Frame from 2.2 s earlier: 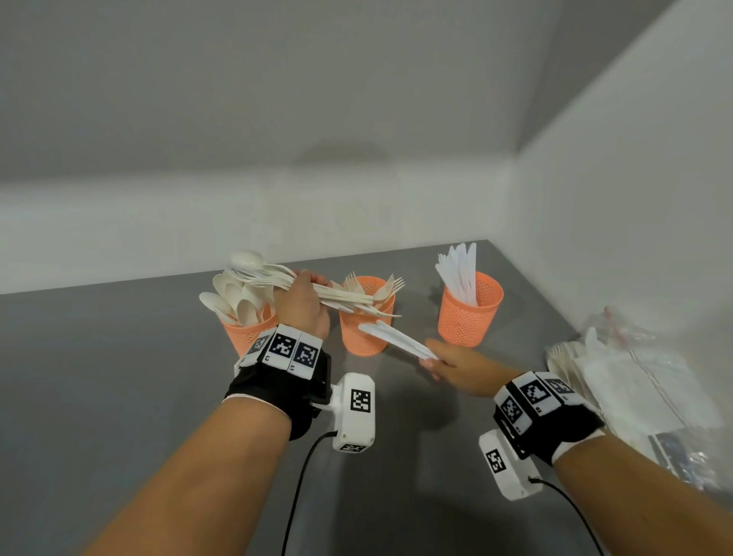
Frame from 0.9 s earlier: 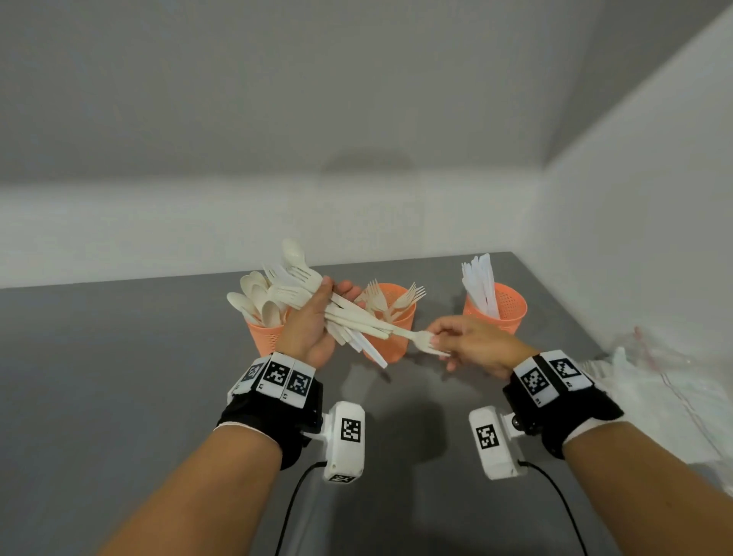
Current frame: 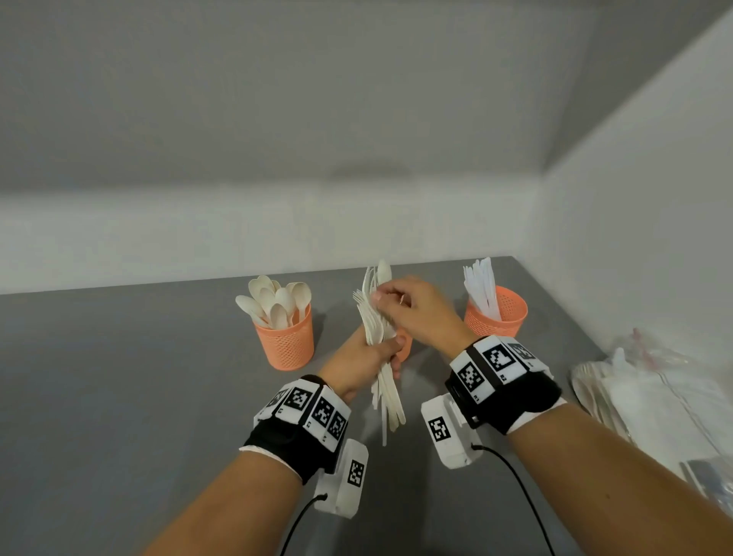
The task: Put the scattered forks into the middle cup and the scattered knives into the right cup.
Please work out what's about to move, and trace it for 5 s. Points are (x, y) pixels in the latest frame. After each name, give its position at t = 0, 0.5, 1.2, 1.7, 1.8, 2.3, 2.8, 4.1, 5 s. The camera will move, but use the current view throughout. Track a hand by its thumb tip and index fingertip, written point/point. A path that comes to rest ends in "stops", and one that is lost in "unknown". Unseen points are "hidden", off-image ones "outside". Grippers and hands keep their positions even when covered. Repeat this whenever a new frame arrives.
bunch of cream plastic cutlery, mostly forks: (380, 342) (370, 341) (327, 296) (339, 289) (345, 300) (375, 328) (384, 330) (385, 321) (430, 222)
pair of white plastic knives: hidden (447, 272) (440, 371) (461, 340) (485, 290) (486, 287) hidden hidden hidden
left hand: (405, 338)/(409, 330) (387, 330)/(394, 340) (335, 274)/(334, 269) (341, 265)/(348, 260) (354, 274)/(363, 272) (396, 314)/(411, 308) (401, 315)/(417, 307) (394, 326)/(385, 302) (299, 277)/(310, 273)
right hand: (372, 291)/(376, 298) (460, 220)/(450, 226) (407, 363)/(401, 365) (450, 345)/(444, 350) (469, 283)/(460, 289) (489, 279)/(494, 263) (408, 281)/(402, 293) (372, 291)/(364, 299) (428, 208)/(426, 199)

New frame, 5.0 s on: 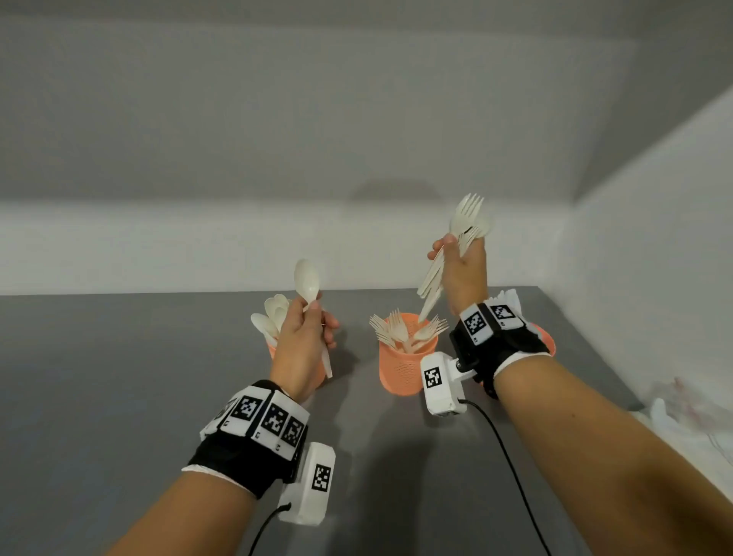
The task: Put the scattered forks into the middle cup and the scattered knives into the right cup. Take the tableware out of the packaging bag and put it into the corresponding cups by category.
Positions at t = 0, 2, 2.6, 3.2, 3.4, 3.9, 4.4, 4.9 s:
clear zip bag: (693, 436) (693, 436) (562, 466) (449, 491) (415, 499) (424, 462) (418, 462) (391, 458)
bunch of cream plastic cutlery, mostly spoons: hidden hidden hidden hidden hidden hidden (404, 455) (384, 459)

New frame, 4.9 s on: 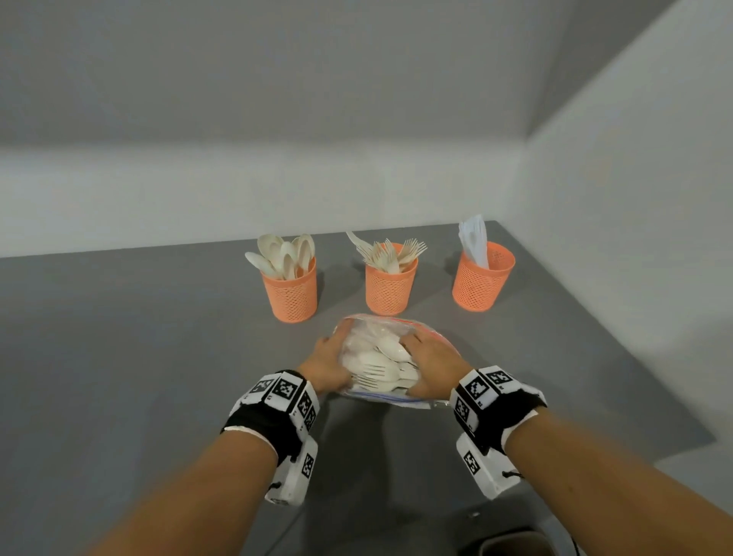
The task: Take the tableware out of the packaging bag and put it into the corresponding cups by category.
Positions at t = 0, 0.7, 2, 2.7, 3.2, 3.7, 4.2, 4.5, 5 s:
clear zip bag: (386, 361) (363, 358) (411, 366) stops
bunch of cream plastic cutlery, mostly spoons: (380, 362) (379, 335) (413, 231) (414, 248) (414, 236) (405, 226) (382, 228) (377, 227) (384, 226)
bunch of white plastic knives: hidden hidden (409, 222) (444, 259) (474, 224) hidden hidden hidden hidden
left hand: (346, 381)/(354, 316) (321, 342)/(329, 320) (432, 270)/(424, 244) (435, 246)/(434, 237) (441, 244)/(435, 237) (429, 235)/(433, 242) (407, 227)/(416, 223) (400, 219)/(418, 225) (401, 225)/(419, 227)
right hand: (402, 388)/(399, 341) (385, 360)/(375, 332) (392, 236)/(416, 239) (438, 236)/(422, 230) (470, 207)/(459, 205) (501, 222)/(501, 203) (408, 239)/(404, 242) (412, 251)/(398, 235) (402, 249)/(407, 239)

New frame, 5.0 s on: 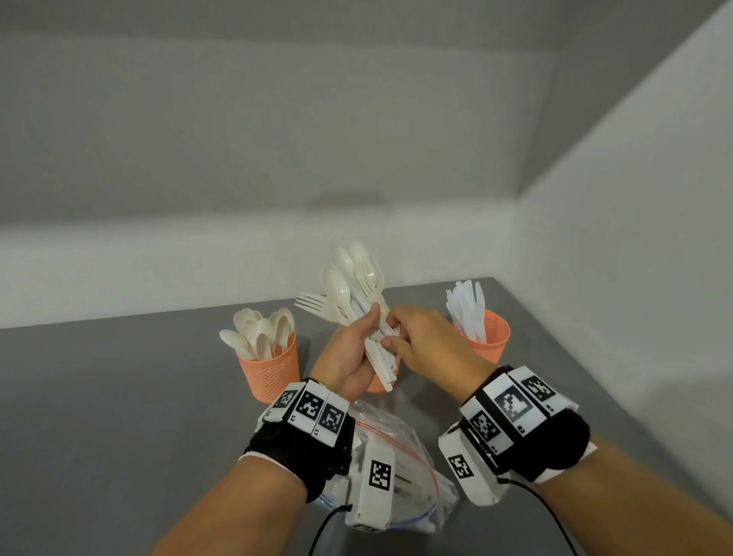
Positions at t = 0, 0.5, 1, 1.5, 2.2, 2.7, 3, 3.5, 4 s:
bunch of cream plastic cutlery, mostly spoons: (360, 307) (353, 315) (358, 301) (350, 298) (328, 300) (333, 310) (352, 305) (368, 307) (378, 311)
white plastic knife: hidden (371, 286) (499, 260) hidden hidden hidden hidden hidden hidden
bunch of white plastic knives: hidden hidden hidden hidden (384, 333) (402, 351) (415, 362) (509, 256) hidden
left hand: (379, 306)/(398, 308) (379, 306)/(392, 305) (389, 300)/(392, 301) (372, 289)/(376, 291) (347, 282)/(345, 281) (353, 295)/(355, 292) (373, 295)/(376, 291) (382, 294)/(394, 298) (405, 313)/(406, 312)
right hand: (380, 332)/(386, 320) (393, 318)/(397, 321) (485, 287)/(479, 284) (432, 296)/(429, 300) (396, 339)/(397, 339) (412, 356)/(402, 366) (399, 359)/(393, 361) (500, 274)/(490, 275) (480, 274)/(486, 257)

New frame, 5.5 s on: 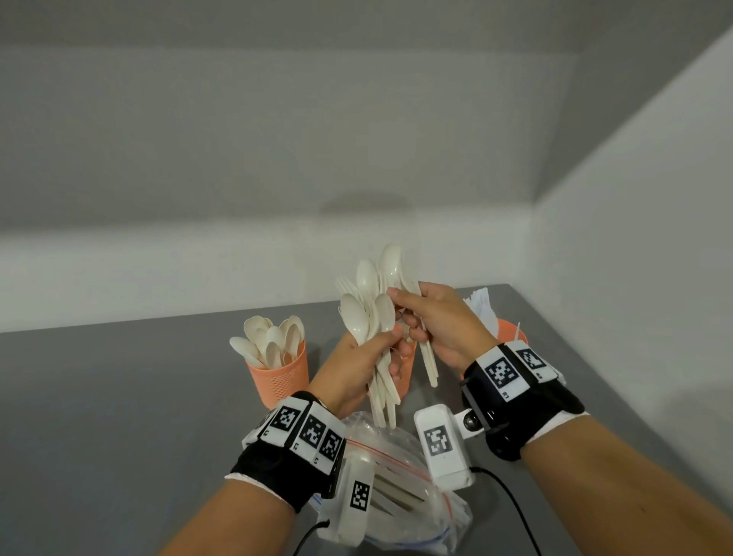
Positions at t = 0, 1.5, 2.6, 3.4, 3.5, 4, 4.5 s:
bunch of cream plastic cutlery, mostly spoons: (373, 335) (307, 326) (338, 317) (337, 316) (331, 315) (325, 318) (315, 308)
small bunch of cream plastic forks: (417, 319) (380, 319) hidden hidden hidden hidden hidden
small bunch of cream plastic forks: hidden hidden hidden (347, 307) (353, 314) (368, 307) (421, 269)
left hand: (402, 326)/(417, 332) (324, 308)/(336, 307) (370, 313)/(374, 311) (368, 339)/(361, 310) (373, 333)/(360, 306) (335, 291)/(360, 300) (330, 296)/(344, 296)
right hand: (389, 286)/(390, 300) (370, 295)/(384, 311) (349, 290)/(345, 281) (325, 290)/(333, 284) (337, 281)/(344, 299) (362, 245)/(352, 260) (433, 247)/(420, 252)

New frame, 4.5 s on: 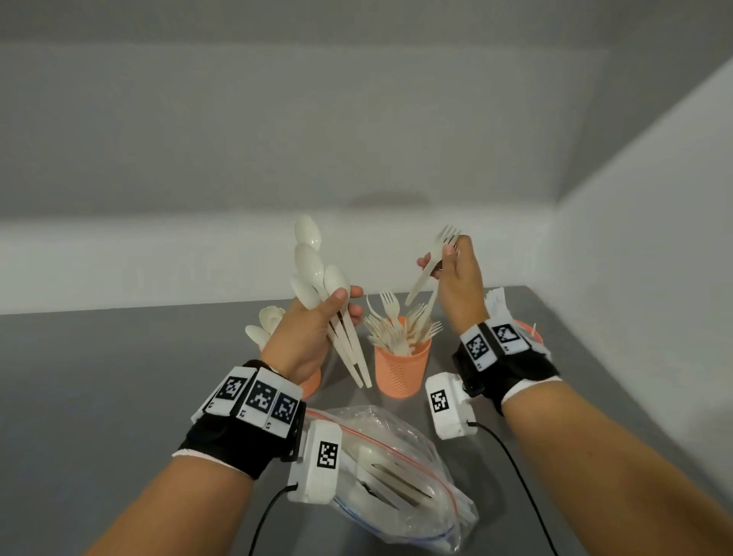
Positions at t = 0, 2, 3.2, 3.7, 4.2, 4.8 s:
clear zip bag: (392, 477) (392, 477) (392, 477) (392, 477) (382, 468) (370, 458)

